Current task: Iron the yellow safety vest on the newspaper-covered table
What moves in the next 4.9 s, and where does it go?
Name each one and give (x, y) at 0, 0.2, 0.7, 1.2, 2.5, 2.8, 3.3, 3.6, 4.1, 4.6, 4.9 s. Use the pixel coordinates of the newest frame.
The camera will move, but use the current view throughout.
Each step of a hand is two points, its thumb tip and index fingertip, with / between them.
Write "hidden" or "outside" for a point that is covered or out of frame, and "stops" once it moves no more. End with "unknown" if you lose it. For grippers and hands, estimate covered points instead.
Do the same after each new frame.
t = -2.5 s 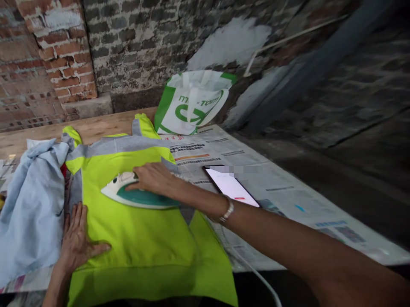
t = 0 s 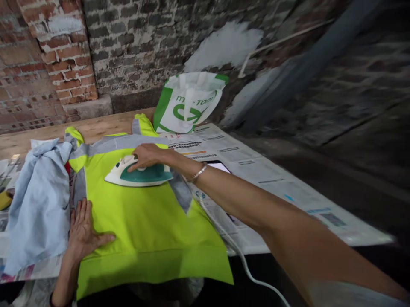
teal and white iron: (139, 173) (145, 202) (127, 187) (133, 158) (141, 190) (147, 212) (119, 161) (124, 180) (136, 233) (159, 221) (160, 220)
right hand: (128, 172)/(137, 164) (133, 200)/(142, 190) (111, 182)/(124, 173) (119, 154)/(130, 147) (134, 189)/(137, 180) (136, 209)/(142, 197) (106, 157)/(116, 149) (112, 180)/(121, 170) (129, 230)/(131, 215) (151, 221)/(154, 204) (150, 220)/(160, 206)

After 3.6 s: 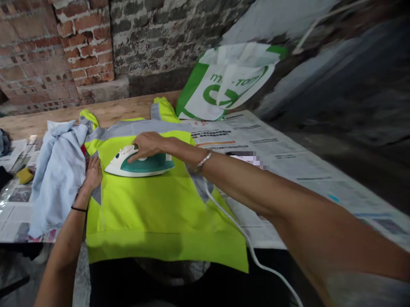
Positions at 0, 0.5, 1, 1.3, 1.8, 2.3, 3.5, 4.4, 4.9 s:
teal and white iron: (140, 164) (151, 213) (176, 205) (178, 204) (160, 166) (153, 138) (134, 140) (155, 164) (155, 139)
left hand: (99, 167)/(101, 159) (97, 166)/(100, 158) (110, 180)/(114, 171) (185, 254)/(193, 244) (191, 266)/(198, 238) (195, 258)/(197, 242) (196, 264)/(199, 241) (191, 268)/(199, 239) (194, 263)/(200, 239)
right hand: (128, 163)/(137, 154) (145, 211)/(147, 198) (168, 204)/(172, 188) (168, 203)/(179, 191) (145, 161)/(158, 155) (141, 136)/(152, 133) (121, 135)/(132, 130) (144, 161)/(154, 155) (144, 136)/(154, 131)

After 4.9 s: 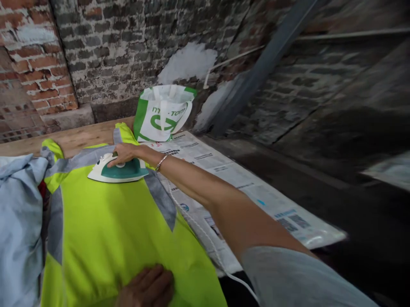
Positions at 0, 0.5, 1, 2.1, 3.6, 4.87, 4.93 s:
teal and white iron: (119, 170) (136, 248) (118, 192) (124, 259) (122, 268) (123, 204) (125, 218)
left hand: outside/(175, 287) outside/(164, 303) (119, 306)/(121, 293) (80, 306)/(79, 298) (73, 299)/(70, 306) (163, 288)/(165, 287) (163, 288)/(165, 288)
right hand: (107, 168)/(117, 161) (120, 248)/(134, 229) (103, 187)/(115, 180) (108, 263)/(122, 241) (104, 275)/(122, 248) (111, 204)/(122, 193) (112, 219)/(125, 206)

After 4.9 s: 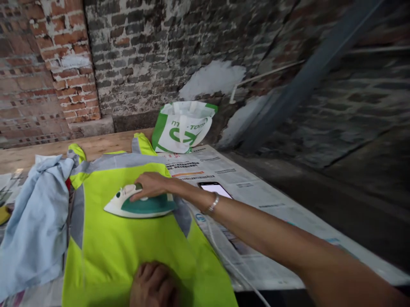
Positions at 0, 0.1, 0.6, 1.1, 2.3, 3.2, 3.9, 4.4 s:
teal and white iron: (140, 204) (141, 216) (131, 199) (120, 182) (117, 180) (137, 186) (144, 225) (136, 196)
left hand: (176, 284)/(178, 284) (175, 285)/(177, 286) (174, 287)/(177, 288) (179, 291)/(177, 287) (178, 291)/(179, 284) (179, 303)/(182, 289) (175, 294)/(181, 289) (181, 299)/(184, 294)
right hand: (129, 202)/(139, 195) (130, 214)/(142, 206) (117, 196)/(128, 189) (107, 178)/(119, 175) (101, 174)/(113, 169) (127, 184)/(135, 176) (132, 223)/(143, 213) (122, 190)/(134, 184)

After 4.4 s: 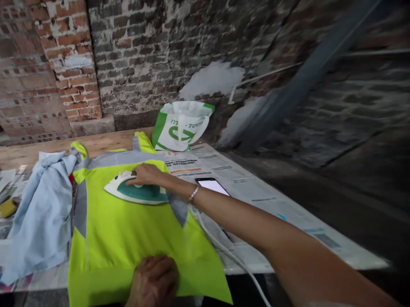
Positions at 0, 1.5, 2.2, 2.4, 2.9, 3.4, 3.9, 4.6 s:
teal and white iron: (136, 190) (127, 171) (135, 210) (123, 188) (124, 169) (132, 179) (145, 223) (139, 186)
left hand: (178, 280)/(180, 276) (93, 189)/(95, 183) (87, 181)/(83, 177) (87, 181)/(81, 178) (91, 181)/(88, 178) stops
right hand: (124, 184)/(135, 179) (116, 163)/(127, 161) (124, 206)/(133, 198) (111, 184)/(122, 178) (113, 165)/(122, 159) (125, 178)/(133, 173) (137, 222)/(148, 211) (128, 183)/(139, 179)

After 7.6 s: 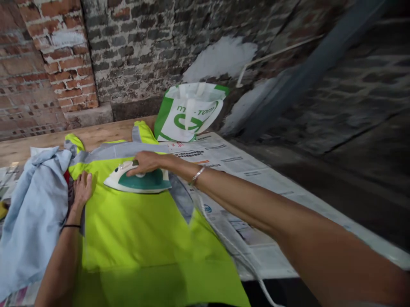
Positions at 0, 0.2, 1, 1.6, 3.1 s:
teal and white iron: (137, 180) (144, 222) (122, 168) (149, 246) (142, 209)
left hand: (88, 175)/(86, 171) (86, 185)/(84, 179) (87, 229)/(87, 211) (84, 224)/(83, 208) (86, 224)/(85, 208)
right hand: (125, 177)/(138, 172) (132, 221)/(143, 208) (107, 162)/(120, 158) (141, 248)/(151, 230) (127, 206)/(140, 196)

